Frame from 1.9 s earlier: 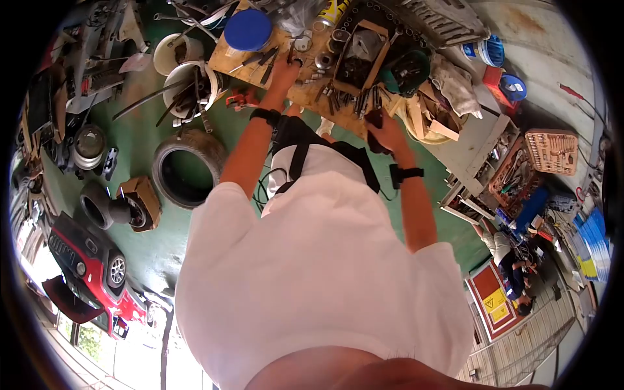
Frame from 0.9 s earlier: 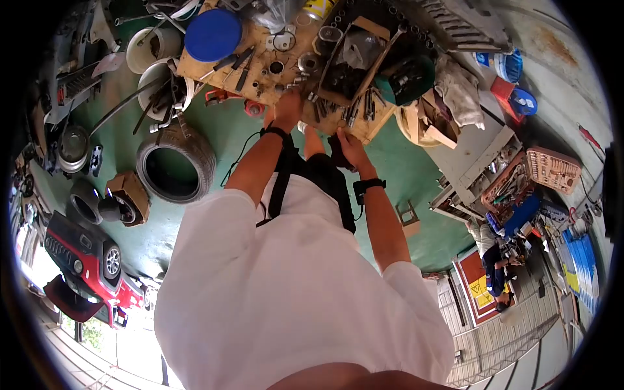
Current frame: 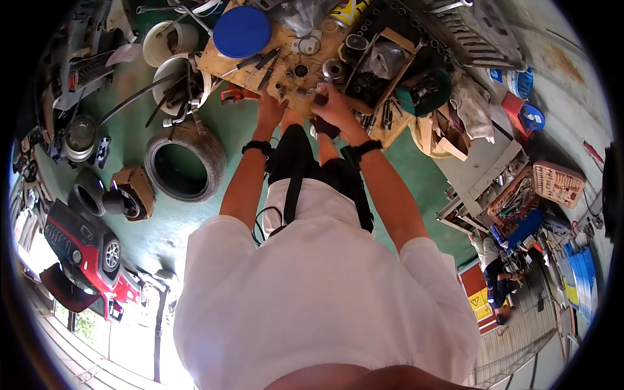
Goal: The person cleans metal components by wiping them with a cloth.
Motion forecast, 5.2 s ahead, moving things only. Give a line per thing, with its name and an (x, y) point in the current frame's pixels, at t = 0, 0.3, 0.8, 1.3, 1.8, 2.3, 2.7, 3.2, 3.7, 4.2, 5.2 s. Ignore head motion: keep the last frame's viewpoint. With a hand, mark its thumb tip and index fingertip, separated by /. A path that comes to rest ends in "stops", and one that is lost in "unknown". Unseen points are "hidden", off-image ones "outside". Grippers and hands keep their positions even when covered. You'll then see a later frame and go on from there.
dark maroon cloth: (324, 115) (304, 83) (307, 82) (364, 143) (381, 140) (362, 135) (320, 98) (306, 68) (300, 71) (298, 99) (335, 139)
black-handled metal file: (268, 73) (268, 73) (268, 73) (268, 73) (268, 73) (268, 73) (268, 73) (268, 73) (268, 73) (273, 79) (285, 93)
left hand: (288, 103)/(269, 85) (287, 86)/(279, 67) (294, 77)/(292, 70) (296, 68)/(286, 67) (307, 75)/(299, 67) (308, 82)/(301, 67) (294, 76)/(293, 65) (290, 81)/(292, 71) (291, 83)/(289, 73) (282, 84)/(280, 77) (285, 111)/(280, 103)
right hand: (309, 106)/(315, 86) (299, 82)/(307, 59) (304, 86)/(314, 72) (358, 149)/(363, 134) (379, 132)/(388, 130) (353, 139)/(362, 133) (309, 102)/(324, 98) (294, 69)/(311, 65) (293, 76)/(307, 63) (294, 98)/(299, 86) (335, 121)/(342, 122)

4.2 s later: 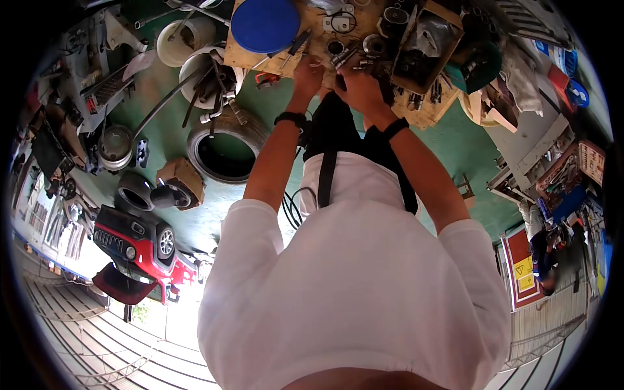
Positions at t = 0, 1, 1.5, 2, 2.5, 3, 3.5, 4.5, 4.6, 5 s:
dark maroon cloth: (342, 85) (389, 128) (483, 181) (495, 234) (475, 255) (480, 282) (481, 273) (491, 290) (489, 307) (482, 282)
black-handled metal file: (310, 65) (328, 82) (508, 176) (498, 231) (475, 260) (472, 278) (473, 270) (493, 301) (489, 303) (476, 303)
left hand: (321, 68)/(317, 60) (332, 102)/(324, 93) (478, 196)/(490, 183) (490, 239)/(498, 229) (471, 266)/(475, 258) (467, 283)/(464, 276) (471, 275)/(474, 268) (483, 312)/(491, 298) (480, 312)/(488, 301) (473, 308)/(482, 303)
right hand: (339, 84)/(342, 70) (387, 110)/(394, 109) (495, 189)/(494, 160) (501, 236)/(504, 219) (474, 258)/(480, 248) (474, 284)/(487, 274) (466, 277)/(487, 271) (485, 290)/(500, 286) (483, 306)/(499, 306) (475, 279)/(489, 284)

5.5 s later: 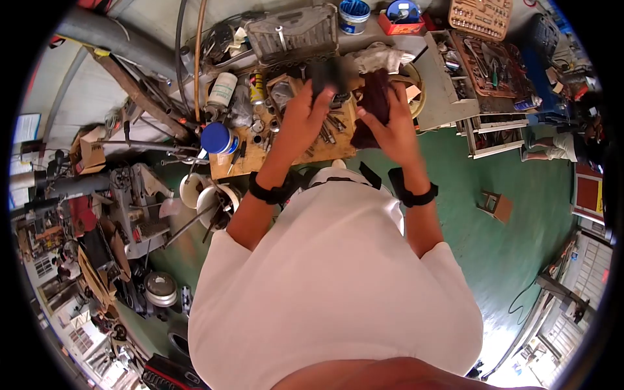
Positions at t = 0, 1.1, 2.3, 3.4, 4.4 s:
dark maroon cloth: (373, 105) (372, 150) (397, 147) (342, 142) (318, 170)
black-handled metal file: (322, 83) (342, 127) hidden hidden hidden
left hand: (331, 92)/(327, 96) (350, 122)/(346, 119) (381, 161)/(385, 152) (327, 156)/(328, 146) (306, 161)/(292, 158)
right hand: (358, 111)/(373, 88) (356, 135)/(353, 123) (392, 159)/(397, 139) (356, 149)/(348, 141) (318, 183)/(327, 161)

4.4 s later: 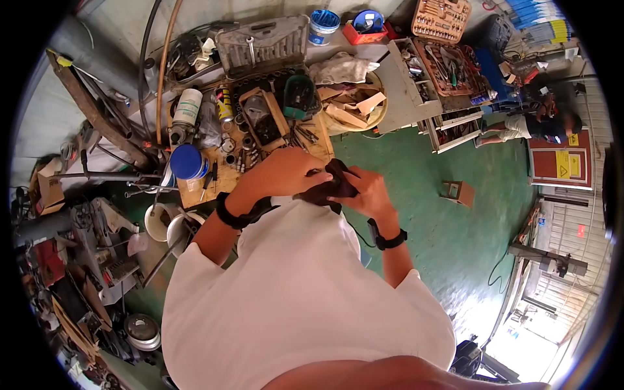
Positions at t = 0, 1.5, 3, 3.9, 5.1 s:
dark maroon cloth: (331, 185) (320, 182) (359, 193) (382, 225) (469, 158)
left hand: (327, 178)/(308, 176) (304, 163)/(297, 160) (219, 170)/(217, 173) (219, 172)/(220, 171) (462, 159)/(478, 155)
right hand: (332, 198)/(340, 175) (322, 170)/(313, 167) (363, 187)/(368, 187) (390, 221)/(393, 225) (469, 158)/(473, 159)

